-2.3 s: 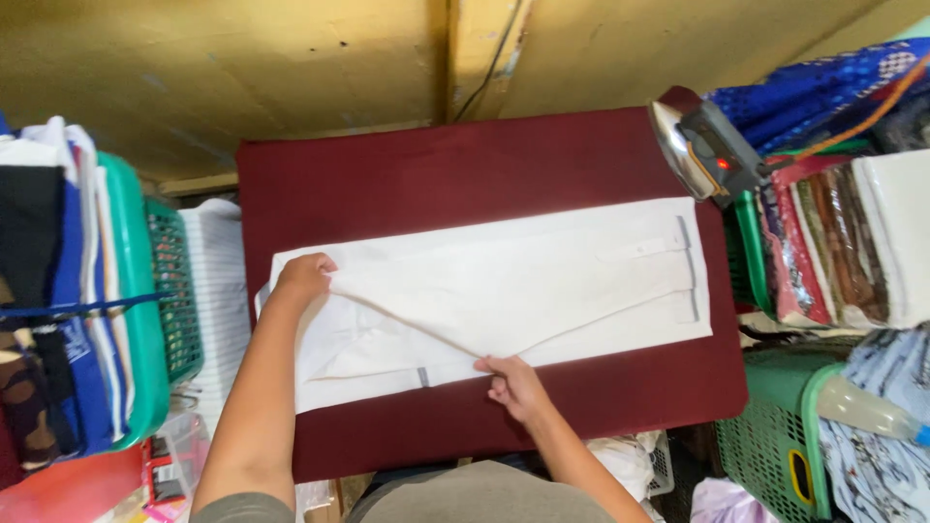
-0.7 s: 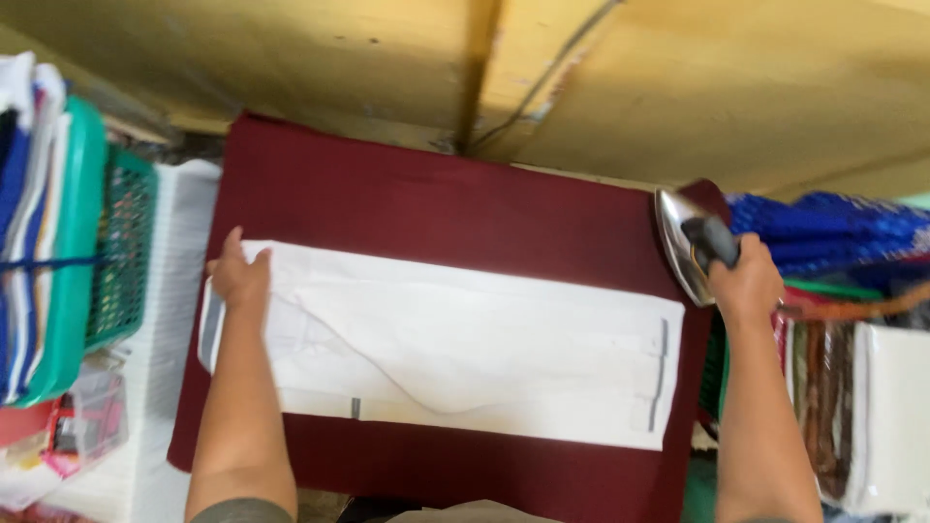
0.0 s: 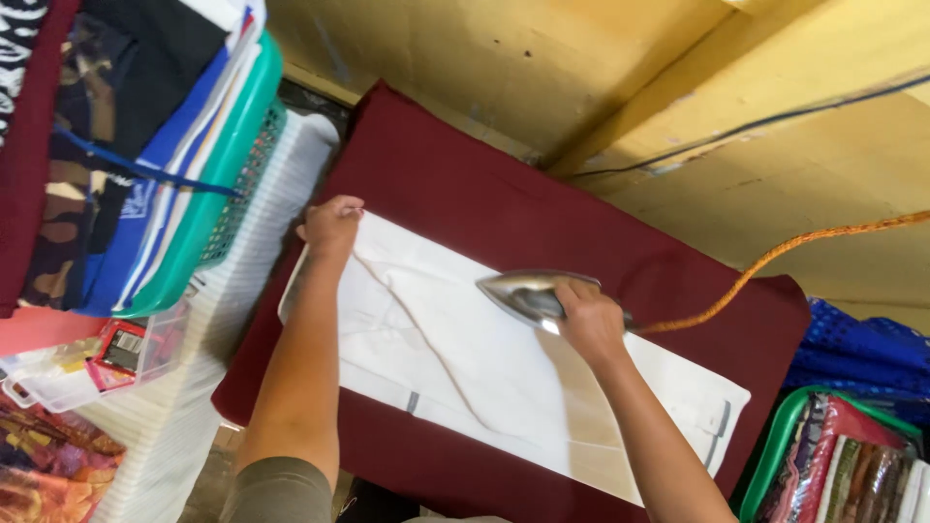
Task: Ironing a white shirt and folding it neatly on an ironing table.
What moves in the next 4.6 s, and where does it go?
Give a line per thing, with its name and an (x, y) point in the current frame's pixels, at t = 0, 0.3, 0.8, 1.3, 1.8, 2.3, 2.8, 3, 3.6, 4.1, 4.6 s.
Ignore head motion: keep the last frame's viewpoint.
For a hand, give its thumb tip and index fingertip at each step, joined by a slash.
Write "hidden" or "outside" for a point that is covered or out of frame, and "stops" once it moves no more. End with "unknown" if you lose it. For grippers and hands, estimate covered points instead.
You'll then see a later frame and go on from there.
clothes iron with orange cord: (549, 301) (474, 252) (446, 236) (562, 283) (672, 336) (761, 374) (725, 385) (627, 373) (534, 333) (559, 396) (555, 400)
left hand: (359, 212)/(359, 206) (363, 208)/(364, 203) (380, 236)/(377, 207) (500, 315)/(487, 279) (504, 318)/(494, 282) (507, 323)/(496, 287) (466, 317)/(456, 284) (435, 298)/(423, 266) (383, 261)/(378, 261) (382, 260)/(385, 259) (495, 359)/(500, 322)
right hand: (564, 304)/(559, 290) (499, 254)/(488, 239) (465, 234)/(457, 229) (572, 286)/(564, 271) (665, 333)/(660, 330) (750, 383)/(749, 373) (722, 402)/(736, 380) (629, 384)/(627, 359) (549, 329)/(542, 312) (572, 403)/(578, 386) (557, 404)/(560, 391)

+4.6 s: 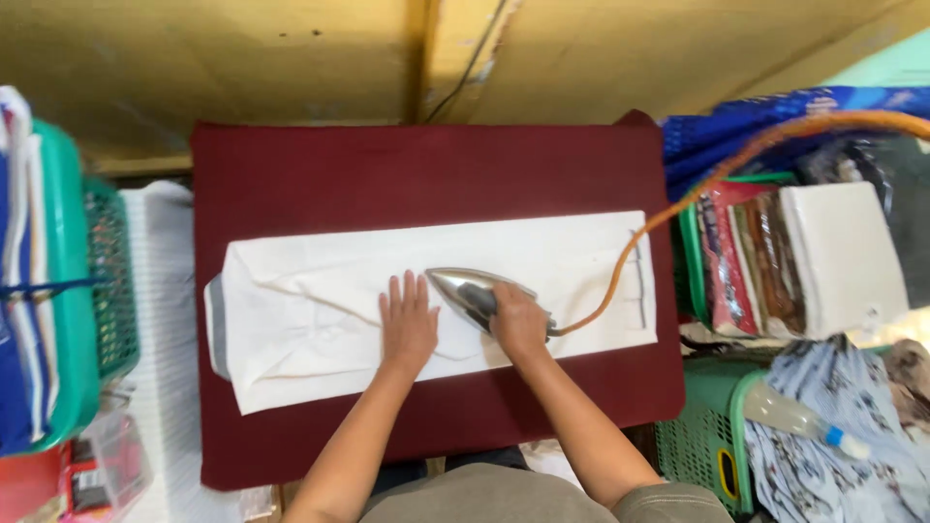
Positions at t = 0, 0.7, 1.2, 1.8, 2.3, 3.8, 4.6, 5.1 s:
clothes iron with orange cord: (484, 301) (577, 311) (607, 331) (623, 319) (604, 330) (560, 302) (426, 274) (487, 269)
left hand: (431, 303)/(419, 271) (455, 320)/(442, 283) (478, 337)/(467, 296) (489, 355)/(485, 319) (480, 358)/(476, 353) (459, 326)/(442, 287) (334, 292)/(314, 272) (365, 293)/(339, 268)
right hand: (502, 307)/(497, 295) (588, 329)/(608, 317) (614, 346)/(636, 340) (629, 334)/(648, 331) (612, 347)/(630, 341) (571, 319)/(585, 303) (438, 274)/(432, 261) (506, 275)/(492, 259)

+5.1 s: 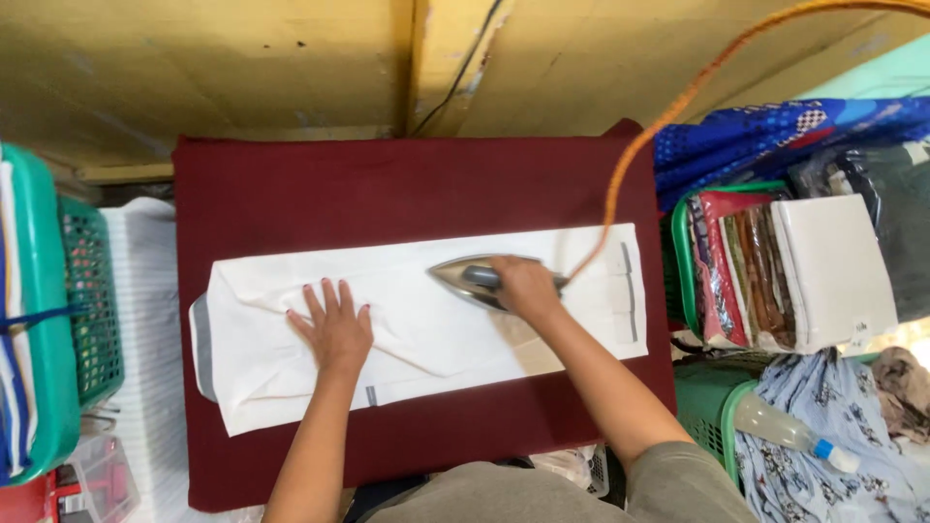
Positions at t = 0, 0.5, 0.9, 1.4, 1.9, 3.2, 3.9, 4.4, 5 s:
clothes iron with orange cord: (490, 282) (527, 298) (449, 320) (535, 334) (588, 331) (614, 327) (609, 290) (620, 329) (626, 285)
left hand: (367, 307)/(340, 281) (343, 317)/(318, 297) (334, 322)/(305, 302) (444, 339)/(432, 303) (485, 355)/(475, 311) (485, 353)/(476, 309) (481, 352)/(472, 309) (484, 348)/(476, 303) (483, 344)/(470, 300)
right hand: (508, 287)/(494, 271) (545, 310)/(539, 291) (465, 329)/(461, 316) (552, 347)/(548, 330) (600, 347)/(606, 339) (631, 341)/(649, 333) (624, 298)/(633, 293) (641, 336)/(658, 326) (647, 286)/(662, 270)

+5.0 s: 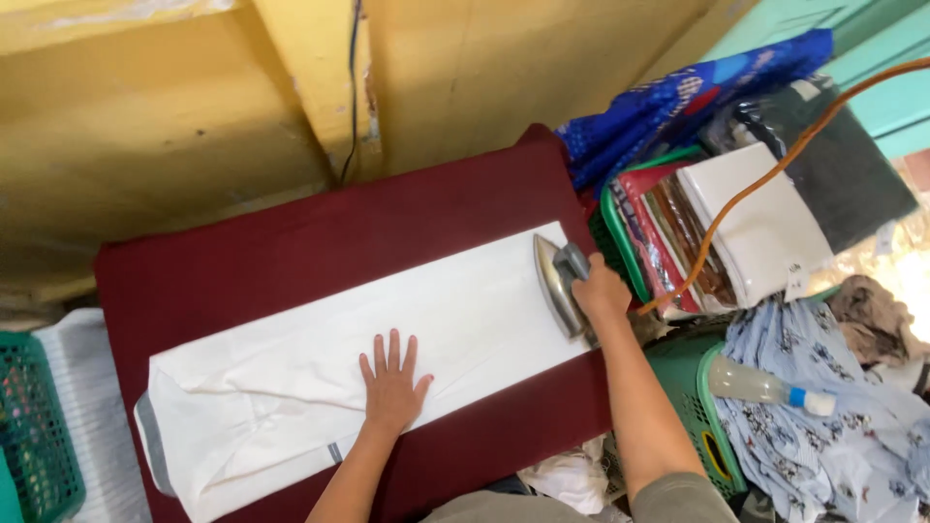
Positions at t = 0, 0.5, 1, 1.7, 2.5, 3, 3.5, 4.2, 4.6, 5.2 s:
white shirt with grey trim: (372, 363) (372, 363) (372, 363) (386, 359) (369, 366) (358, 374) (354, 370) (403, 364) (336, 379) (342, 365)
clothes iron with orange cord: (564, 283) (478, 202) (485, 193) stops
left hand: (430, 376)/(410, 335) (429, 379)/(409, 340) (457, 372)/(444, 337) (535, 321)/(527, 289) (488, 306)/(489, 305) (400, 334)/(403, 322) (470, 322)/(457, 309) (565, 324)/(548, 289) (413, 342)/(393, 292) (229, 384)/(237, 350)
right hand: (578, 281)/(590, 262) (486, 201)/(477, 176) (579, 275)/(596, 265) (566, 285)/(571, 276) (491, 356)/(480, 315) (475, 493)/(453, 475) (450, 478)/(438, 467) (377, 318)/(379, 288) (368, 298)/(372, 273) (404, 339)/(396, 336)

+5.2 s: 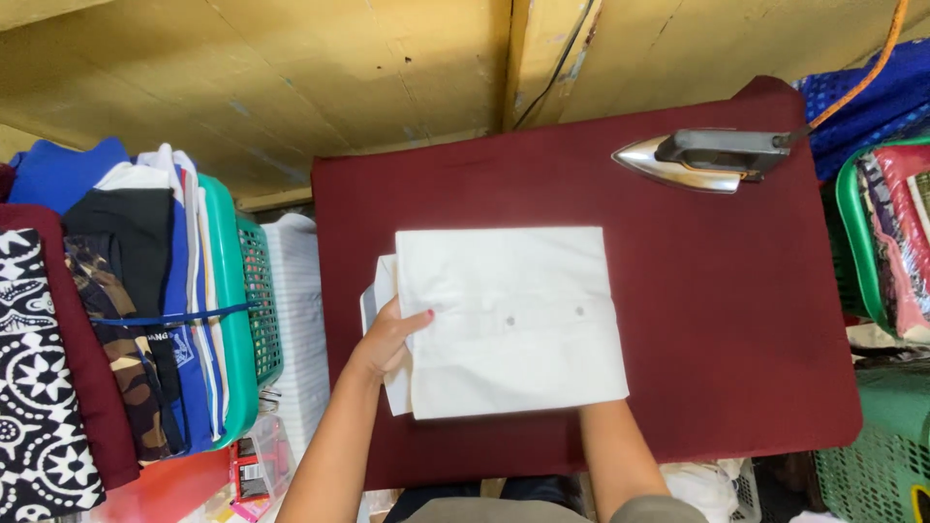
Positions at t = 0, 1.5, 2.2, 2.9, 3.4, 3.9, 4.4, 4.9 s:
white shirt with grey trim: (501, 323) (502, 324) (504, 326) (486, 338) (614, 324) (562, 332) (574, 321) (545, 326)
left hand: (433, 315)/(434, 287) (424, 323)/(419, 299) (431, 334)/(419, 308) (552, 328)/(548, 291) (846, 433)/(862, 382) (463, 350)/(461, 340) (438, 358)/(424, 343) (521, 359)/(523, 339)
right hand: (582, 311)/(567, 306) (563, 398)/(569, 375) (568, 407)/(575, 391) (578, 304)/(561, 287) (845, 320)/(827, 307) (795, 320)/(802, 305) (785, 305)/(804, 306) (768, 308)/(783, 303)

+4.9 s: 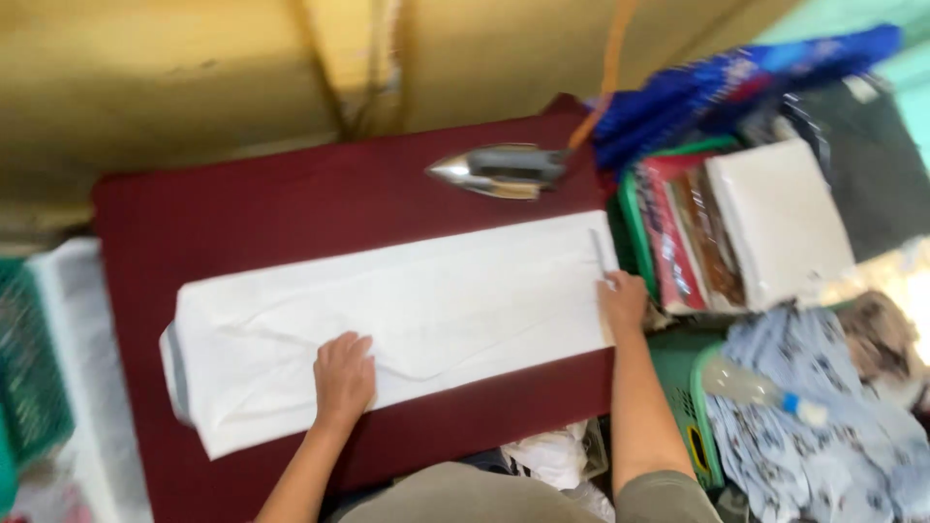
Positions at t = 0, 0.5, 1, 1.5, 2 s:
white shirt with grey trim: (400, 323) (425, 324) (428, 323) (411, 333) (425, 327)
left hand: (369, 360)/(369, 340) (321, 343)/(312, 327) (265, 352)/(236, 344) (241, 330)/(245, 338) (268, 326)/(273, 323)
right hand: (599, 282)/(611, 277) (598, 284)/(604, 268) (608, 288)/(606, 267) (594, 272)/(609, 263) (593, 268)/(609, 258)

